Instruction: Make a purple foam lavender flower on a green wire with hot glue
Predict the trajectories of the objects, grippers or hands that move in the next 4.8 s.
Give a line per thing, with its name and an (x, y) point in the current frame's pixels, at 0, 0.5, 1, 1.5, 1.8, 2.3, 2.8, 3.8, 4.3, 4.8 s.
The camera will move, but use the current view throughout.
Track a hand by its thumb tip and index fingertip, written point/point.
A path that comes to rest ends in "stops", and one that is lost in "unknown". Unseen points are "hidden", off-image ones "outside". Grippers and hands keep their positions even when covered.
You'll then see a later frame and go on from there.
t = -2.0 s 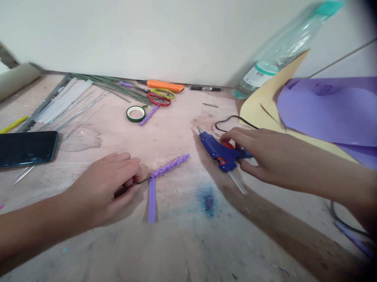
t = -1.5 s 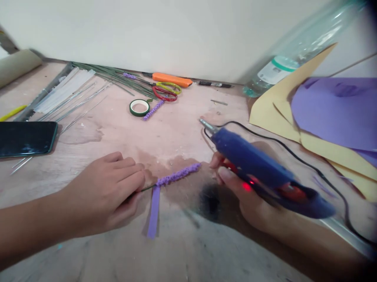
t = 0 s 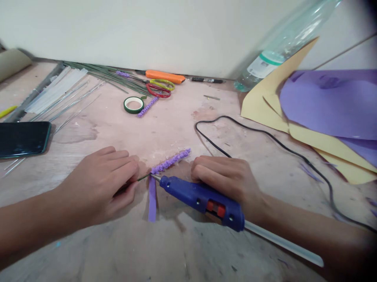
blue hot glue gun: (200, 200) (201, 200) (202, 201) (203, 203) (204, 206) (205, 208) (203, 209) (205, 213) (189, 189) (165, 170)
purple foam lavender flower on green wire: (156, 170) (155, 170) (156, 170) (155, 170) (155, 169) (155, 170) (155, 170) (155, 169) (156, 168) (147, 173)
right hand: (195, 184)/(204, 190) (195, 185)/(207, 192) (195, 187)/(207, 193) (195, 186)/(208, 194) (194, 186)/(207, 196) (194, 187)/(206, 197) (195, 186)/(205, 197) (194, 192)/(209, 202) (199, 191)/(206, 195) (170, 177)/(197, 182)

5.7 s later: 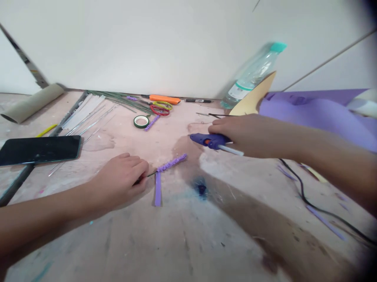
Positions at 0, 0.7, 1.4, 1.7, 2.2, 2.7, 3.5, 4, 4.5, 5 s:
purple foam lavender flower on green wire: (160, 169) (171, 156) (173, 157) (172, 156) (174, 155) (178, 157) (173, 155) stops
left hand: (145, 172)/(140, 181) (147, 183)/(145, 198) (166, 169)/(172, 163) (169, 169)/(177, 163) (166, 169)/(175, 166) (158, 168)/(160, 153) (163, 166)/(171, 160) (163, 165)/(170, 159) (163, 164)/(171, 162) (163, 165)/(169, 166)
right hand: (219, 141)/(220, 145) (173, 156)/(169, 166) (178, 155)/(176, 171) (176, 155)/(176, 168) (176, 157)/(177, 163) (175, 161)/(185, 174) (177, 157)/(178, 168) (176, 156)/(175, 164) (176, 157)/(176, 167) (175, 159)/(176, 166)

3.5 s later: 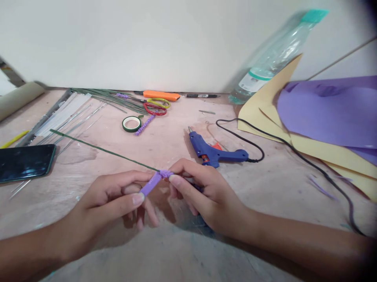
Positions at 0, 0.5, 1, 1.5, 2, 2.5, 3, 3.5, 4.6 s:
left hand: (147, 193)/(163, 179) (149, 190)/(162, 176) (149, 189)/(162, 181) (150, 190)/(160, 186) (150, 188)/(161, 186) (150, 189)/(158, 192) (150, 186)/(151, 210) (150, 187)/(157, 190) (150, 189)/(151, 213)

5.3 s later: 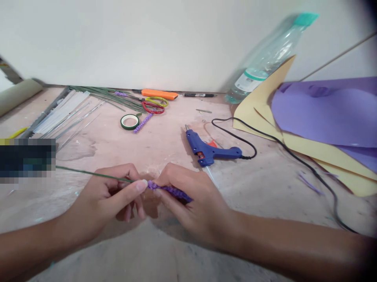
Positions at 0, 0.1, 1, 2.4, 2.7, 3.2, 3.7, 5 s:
purple foam lavender flower on green wire: (152, 186) (152, 185) (152, 169) (155, 178) (150, 174) (151, 181) (162, 185) (151, 185)
left hand: (148, 182)/(139, 201) (147, 182)/(136, 202) (134, 188)/(131, 219) (141, 197)/(144, 219) (138, 191)/(138, 216) (139, 196)/(139, 219) (148, 207)/(135, 234) (144, 207)/(144, 209)
right hand: (157, 188)/(156, 195) (157, 187)/(156, 195) (167, 173)/(163, 171) (165, 202)/(148, 160) (170, 197)/(162, 149) (167, 212)/(148, 175) (175, 175)/(169, 177) (166, 155)/(156, 159)

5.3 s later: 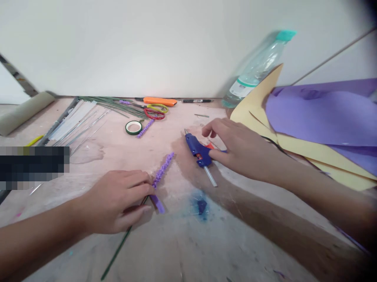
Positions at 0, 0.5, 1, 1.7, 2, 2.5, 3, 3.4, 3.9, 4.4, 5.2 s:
blue hot glue gun: (201, 150) (236, 151) (211, 202) (203, 201) (203, 201) (203, 202) (205, 202) (206, 203) (209, 203) (197, 198) (213, 159)
left hand: (149, 202)/(157, 199) (149, 207)/(159, 196) (149, 204)/(155, 196) (149, 203)/(155, 197) (149, 204)/(154, 199) (149, 203)/(154, 198) (149, 204)/(154, 197) (149, 203)/(155, 197) (149, 203)/(154, 197) (147, 202)/(152, 200) (143, 196)/(145, 202)
right hand: (212, 147)/(205, 140) (221, 158)/(220, 153) (201, 210)/(197, 197) (196, 206)/(199, 197) (194, 207)/(199, 196) (196, 208)/(201, 197) (198, 207)/(203, 198) (200, 210)/(202, 198) (200, 207)/(207, 199) (205, 197)/(215, 203) (212, 155)/(199, 138)

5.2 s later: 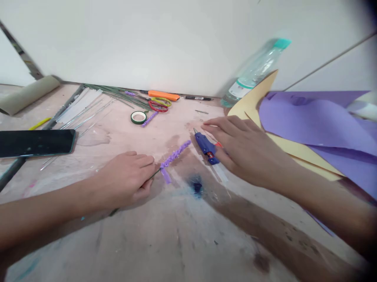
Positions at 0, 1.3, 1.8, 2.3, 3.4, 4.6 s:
purple foam lavender flower on green wire: (164, 165) (163, 155) (163, 156) (162, 158) (162, 160) (158, 166)
left hand: (149, 176)/(149, 181) (156, 167)/(145, 180) (153, 166)/(143, 179) (154, 168)/(142, 182) (154, 166)/(141, 183) (152, 176)/(140, 191)
right hand: (211, 143)/(200, 129) (168, 154)/(168, 168) (166, 159)/(168, 169) (165, 159)/(168, 173) (166, 160)/(167, 173) (164, 165)/(168, 179)

